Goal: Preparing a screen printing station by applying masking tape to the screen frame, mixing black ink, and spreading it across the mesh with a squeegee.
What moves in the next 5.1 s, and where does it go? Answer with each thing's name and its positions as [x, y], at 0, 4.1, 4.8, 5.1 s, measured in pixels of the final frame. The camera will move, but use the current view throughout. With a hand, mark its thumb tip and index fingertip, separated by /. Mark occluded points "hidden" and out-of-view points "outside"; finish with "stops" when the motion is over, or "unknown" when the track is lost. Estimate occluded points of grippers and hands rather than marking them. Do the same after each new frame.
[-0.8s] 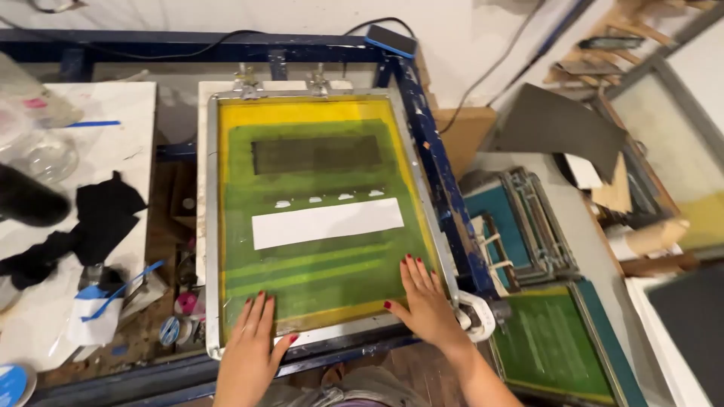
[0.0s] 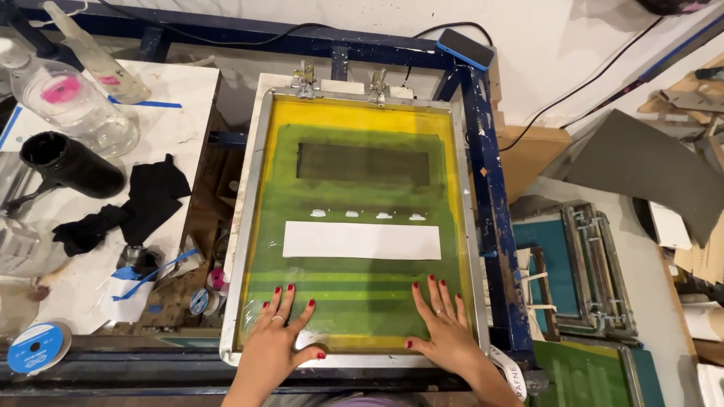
left hand: [326, 352]/[313, 304] [168, 375]/[169, 359] [317, 356]/[299, 322] [323, 347]/[294, 312]
right hand: [403, 341]/[414, 285] outside [410, 346]/[421, 311] [408, 351]/[420, 313]

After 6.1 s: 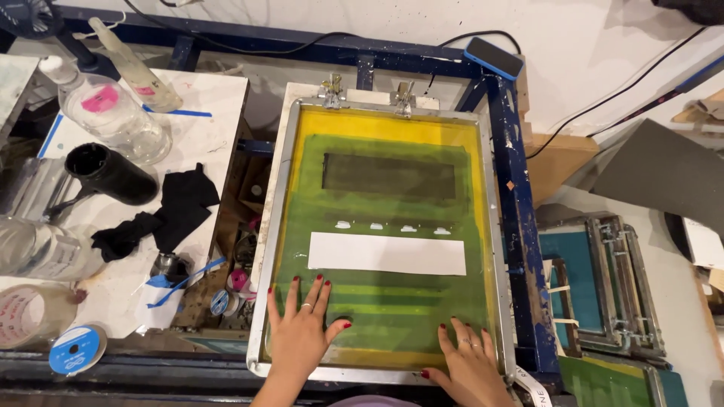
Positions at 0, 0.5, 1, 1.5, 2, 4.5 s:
left hand: [350, 323]/[325, 282] [322, 356]/[306, 313] [328, 375]/[315, 338] [327, 364]/[312, 327] [324, 360]/[313, 328] [176, 131]/[179, 147]
right hand: [425, 369]/[440, 330] [417, 376]/[439, 328] [419, 361]/[435, 322] [418, 358]/[437, 321] [420, 359]/[436, 326] [502, 287]/[494, 259]

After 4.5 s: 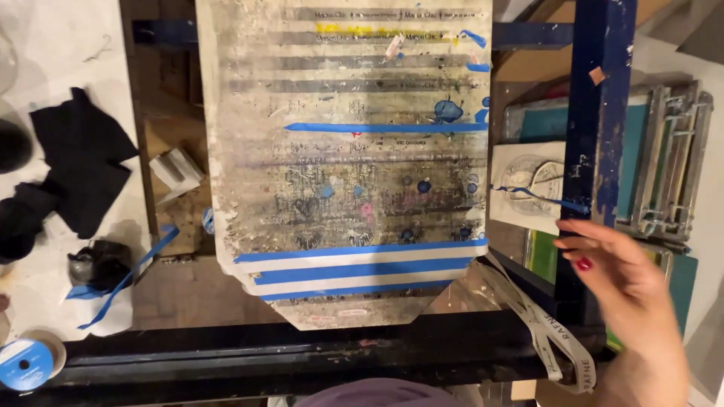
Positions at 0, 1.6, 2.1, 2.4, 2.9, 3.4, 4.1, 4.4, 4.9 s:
white printed ribbon: [362, 258] [469, 319] [383, 278] [365, 275] [359, 264] stops
left hand: outside/[10, 67] [453, 310]/[465, 269] [302, 281]/[298, 291] [264, 283]/[253, 286] [260, 269]/[244, 272] [261, 269]/[246, 272] stops
right hand: [577, 266]/[572, 224] [554, 354]/[530, 344] [475, 264]/[466, 261] [461, 256]/[462, 258] [456, 255]/[465, 263] [456, 253]/[467, 263] stops

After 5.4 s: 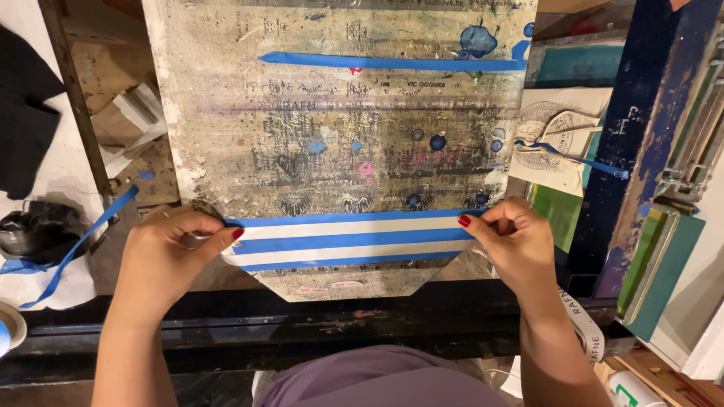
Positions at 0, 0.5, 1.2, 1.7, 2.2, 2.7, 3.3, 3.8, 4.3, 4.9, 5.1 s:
white printed ribbon: [352, 252] [352, 252] [352, 252] [352, 252] [352, 252] [356, 255] [392, 278] [319, 289] [356, 277] [357, 252] [358, 252]
left hand: [235, 235]/[227, 237] [235, 235]/[227, 239] [222, 234]/[240, 230] [357, 280]/[349, 248] [449, 311]/[465, 242] [269, 312]/[233, 237] [299, 304]/[268, 236] [402, 398]/[392, 392] [232, 304]/[234, 309] [237, 262]/[228, 263] [237, 261]/[226, 262]
right hand: [465, 219]/[481, 234] [465, 219]/[480, 234] [469, 219]/[502, 231] [477, 232]/[506, 191] [481, 232]/[494, 200] [523, 264]/[518, 264] [593, 362]/[579, 347] outside/[591, 355] [470, 261]/[455, 255] [471, 245]/[471, 247] [470, 245]/[470, 249]

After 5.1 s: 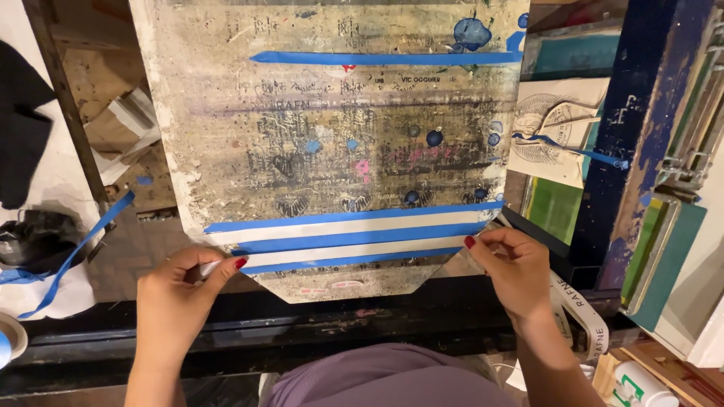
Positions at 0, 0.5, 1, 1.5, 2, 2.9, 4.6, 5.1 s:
left hand: [236, 263]/[226, 264] [238, 261]/[226, 264] [237, 264]/[230, 265] [240, 264]/[210, 260] [295, 292]/[315, 262] [358, 302]/[358, 258] [484, 314]/[492, 260] [82, 119]/[144, 91]
right hand: [470, 240]/[471, 244] [469, 241]/[469, 246] [468, 239]/[469, 248] [468, 238]/[471, 249] [467, 239]/[470, 250] [468, 240]/[470, 250] outside/[713, 213] unknown

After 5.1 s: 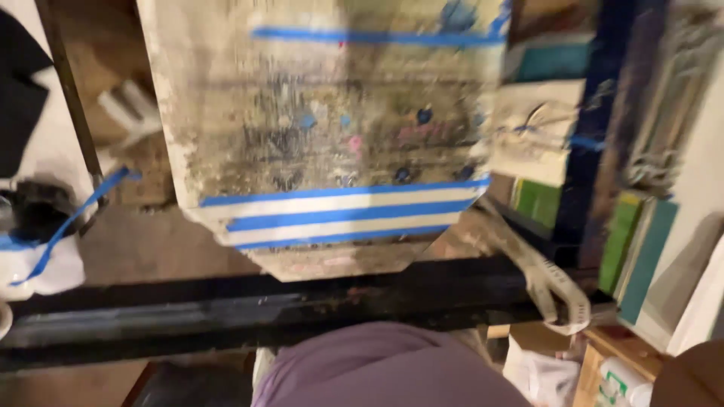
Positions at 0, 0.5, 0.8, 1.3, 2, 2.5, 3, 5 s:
green and yellow mesh screen with aluminum frame: hidden hidden [425, 235] [383, 116] [362, 101] [357, 93] [384, 102] hidden
left hand: [98, 37]/[152, 29] outside [67, 358]/[151, 315] [215, 243]/[208, 238] [206, 263]/[205, 264] [202, 269]/[199, 269] [216, 278]/[212, 278] unknown

